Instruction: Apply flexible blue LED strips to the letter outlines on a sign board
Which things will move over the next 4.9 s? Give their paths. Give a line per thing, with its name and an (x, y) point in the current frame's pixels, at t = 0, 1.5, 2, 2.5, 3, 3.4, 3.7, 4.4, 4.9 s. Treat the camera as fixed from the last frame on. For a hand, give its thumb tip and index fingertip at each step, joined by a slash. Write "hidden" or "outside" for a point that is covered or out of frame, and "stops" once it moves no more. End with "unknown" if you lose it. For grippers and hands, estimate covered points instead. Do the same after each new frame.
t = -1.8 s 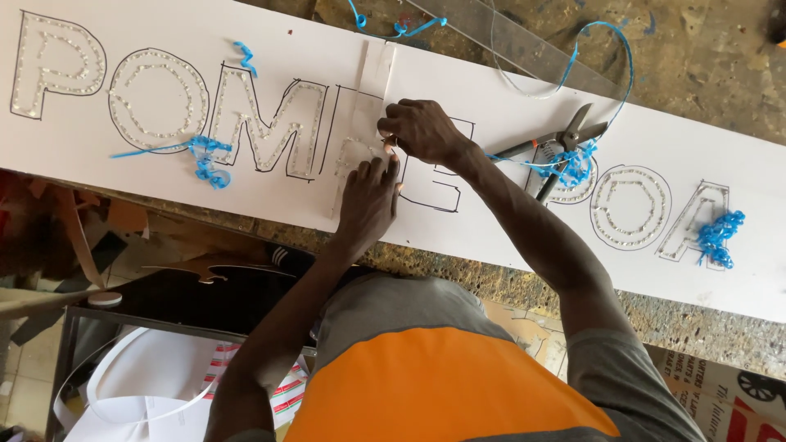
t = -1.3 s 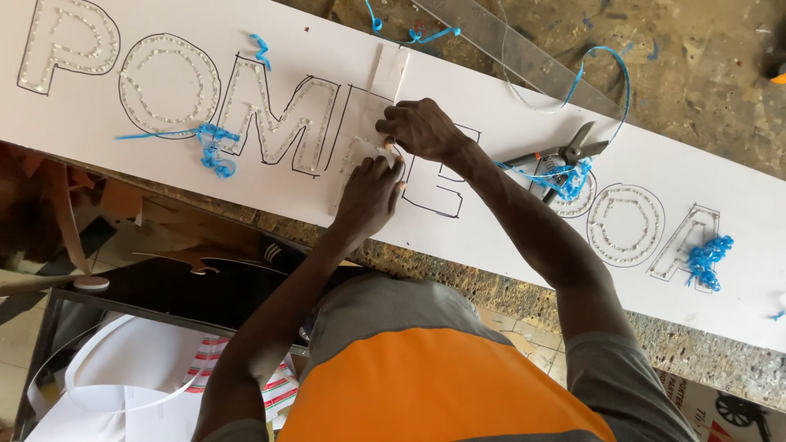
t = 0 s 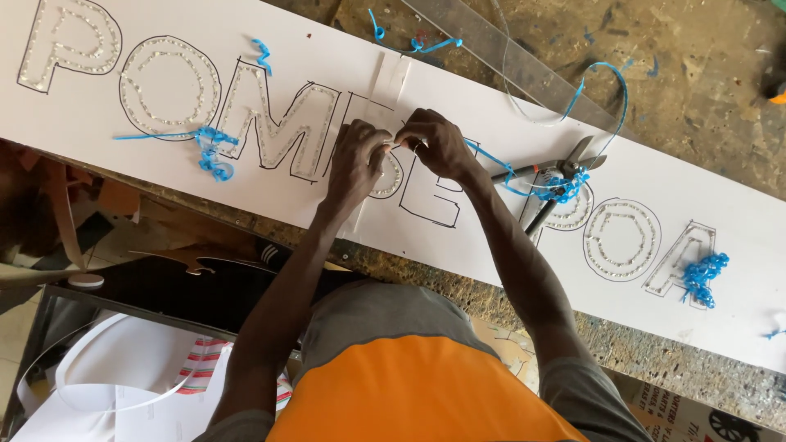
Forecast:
LED strip with blue backing: (479, 151) (471, 142) (472, 146) (472, 143) (473, 148) (472, 145) (468, 144) (466, 138) (449, 110)
left hand: (388, 148)/(388, 142) (340, 144)/(345, 136) (308, 175)/(311, 171) (308, 177)/(312, 173) (308, 176)/(311, 172) (308, 177)/(311, 173) (307, 176)/(312, 173) (387, 139)/(374, 108) (371, 134)/(372, 134)
right hand: (406, 142)/(399, 146) (400, 142)/(399, 140) (400, 142)/(396, 139) (403, 137)/(399, 137) (403, 135)/(399, 134) (405, 137)/(395, 120) (402, 134)/(394, 132) (380, 125)/(365, 113) (456, 107)/(453, 107)

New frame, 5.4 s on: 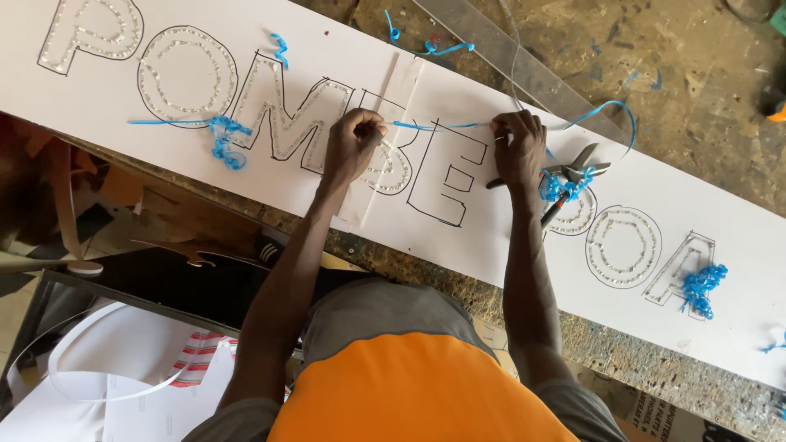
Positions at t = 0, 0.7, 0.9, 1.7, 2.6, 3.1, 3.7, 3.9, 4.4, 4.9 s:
LED strip with blue backing: (473, 125) (477, 123) (477, 123) (476, 122) (475, 117) (469, 116) (475, 118) (480, 116) (474, 136) (468, 108)
left hand: (385, 130)/(384, 125) (386, 127)/(386, 122) (386, 127)/(387, 121) (384, 127)/(387, 120) (328, 153)/(343, 145) (333, 191)/(343, 177) (368, 117)/(372, 102) (389, 130)/(397, 107) (382, 194)/(388, 179) (369, 191)/(374, 177)

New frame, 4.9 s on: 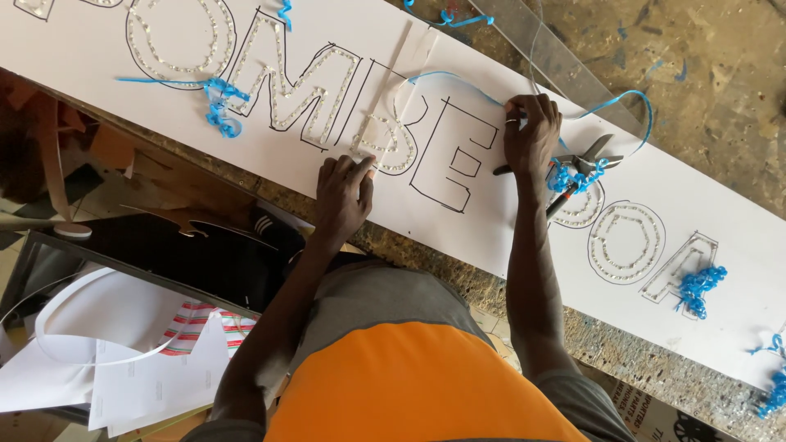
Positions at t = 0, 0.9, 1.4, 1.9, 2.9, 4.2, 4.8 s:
LED strip with blue backing: (479, 90) (478, 91) (484, 94) (488, 28) (453, 61) (443, 66) (442, 67)
left hand: (369, 173)/(375, 159) (369, 173)/(374, 160) (407, 106)/(393, 91) (385, 88)/(388, 87) (395, 105)/(391, 72) (375, 95)/(369, 74) (374, 95)/(369, 79)

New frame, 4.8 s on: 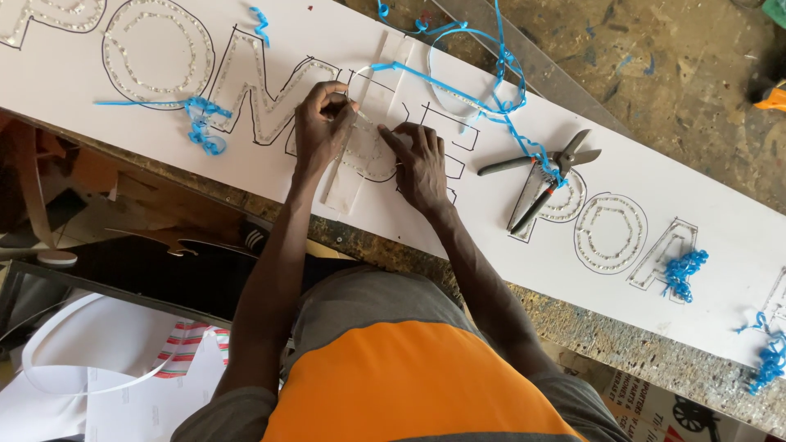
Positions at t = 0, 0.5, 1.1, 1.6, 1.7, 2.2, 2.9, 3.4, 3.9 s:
left hand: (355, 105)/(349, 91) (353, 108)/(350, 93) (353, 107)/(349, 94) (352, 107)/(349, 94) (352, 107)/(349, 94) (354, 107)/(351, 94) (328, 101)/(325, 86) (336, 165)/(342, 160) (336, 161)/(341, 161)
right hand: (400, 156)/(381, 129) (402, 157)/(379, 130) (403, 159)/(380, 131) (403, 159)/(381, 131) (403, 158)/(382, 132) (403, 158)/(386, 134) (402, 158)/(386, 136) (402, 157)/(380, 136) (389, 158)/(360, 137)

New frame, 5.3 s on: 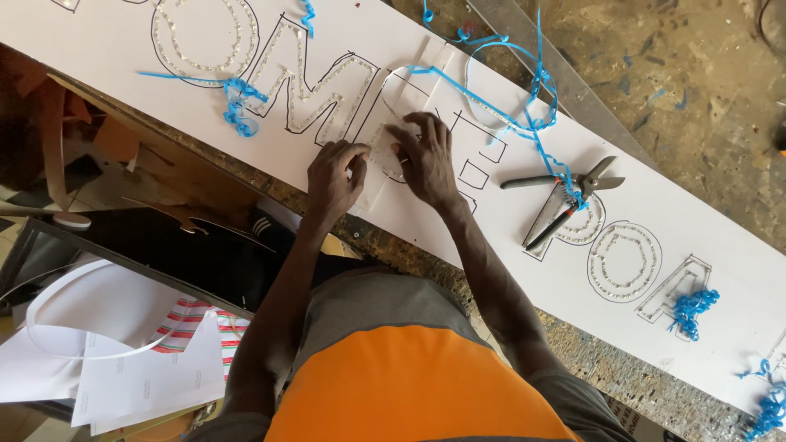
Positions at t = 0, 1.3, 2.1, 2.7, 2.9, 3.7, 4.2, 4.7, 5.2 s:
LED strip with blue backing: (448, 80) (448, 83) (450, 86) (457, 125) (535, 125) (493, 111) (456, 130) (443, 130) (444, 132)
left hand: (362, 155)/(370, 154) (362, 156)/(369, 155) (361, 159)/(368, 157) (369, 163)/(370, 144) (400, 173)/(409, 148) (481, 86)/(489, 90) (376, 127)/(379, 115) (360, 142)/(362, 138) (382, 133)/(385, 129)
right hand: (390, 145)/(387, 132) (408, 139)/(403, 129) (398, 132)/(399, 109) (467, 134)/(465, 132) (561, 133)/(558, 129) (418, 168)/(397, 156) (410, 165)/(407, 163) (396, 163)/(395, 170) (407, 158)/(408, 164)

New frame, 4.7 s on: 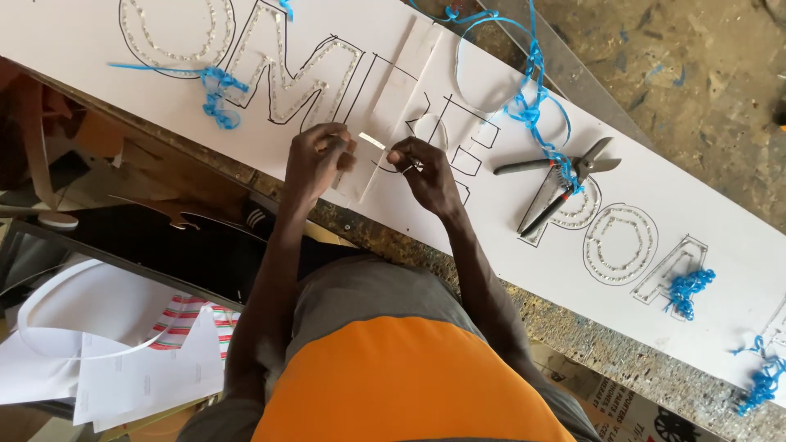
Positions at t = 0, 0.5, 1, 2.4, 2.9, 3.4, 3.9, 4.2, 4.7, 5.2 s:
LED strip with blue backing: (432, 118) (433, 120) (441, 121) (436, 117) (438, 120) (439, 121) (438, 120) (442, 122) (448, 149) (456, 152)
left hand: (346, 133)/(349, 129) (368, 122)/(372, 119) (364, 111)/(364, 109) (363, 113)/(365, 112) (364, 120)/(366, 120) (370, 135)/(370, 119) (378, 143)/(371, 114) (395, 161)/(390, 127) stops
right hand: (385, 154)/(384, 161) (395, 147)/(398, 154) (399, 132)/(405, 137) (398, 130)/(401, 137) (403, 133)/(405, 144) (405, 136)/(410, 145) (404, 135)/(413, 143) (405, 135)/(412, 142) (439, 150)/(454, 111) (650, 218)/(664, 209)

